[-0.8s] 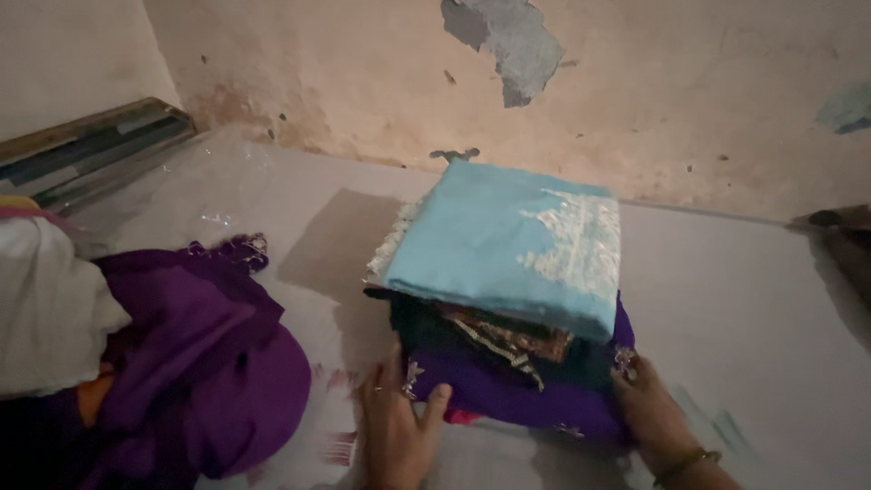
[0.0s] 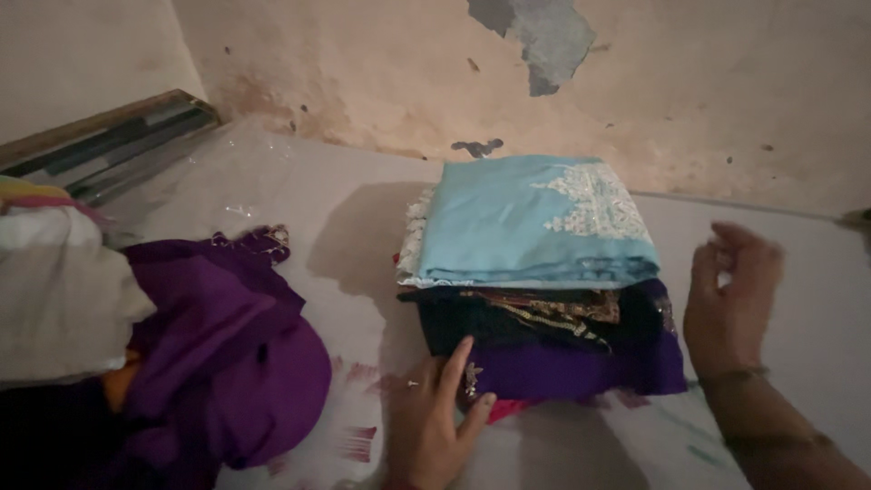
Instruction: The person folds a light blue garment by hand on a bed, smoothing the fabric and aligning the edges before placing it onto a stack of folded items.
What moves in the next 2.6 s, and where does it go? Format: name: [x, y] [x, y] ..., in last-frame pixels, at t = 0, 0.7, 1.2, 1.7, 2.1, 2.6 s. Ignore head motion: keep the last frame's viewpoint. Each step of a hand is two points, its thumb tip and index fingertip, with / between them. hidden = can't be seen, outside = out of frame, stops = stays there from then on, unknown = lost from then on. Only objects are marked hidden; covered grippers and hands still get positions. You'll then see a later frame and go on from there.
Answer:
stack of folded clothes with light blue top: [539, 272] [522, 281] [541, 280] [554, 314] [543, 357] [543, 357]
left hand: [487, 397]/[463, 340] [488, 403]/[471, 354] [483, 393]/[464, 357] [488, 410]/[442, 343] outside outside
right hand: [692, 263]/[713, 239] [556, 277]/[540, 239] [556, 361]/[537, 328] [568, 418]/[589, 399] outside outside

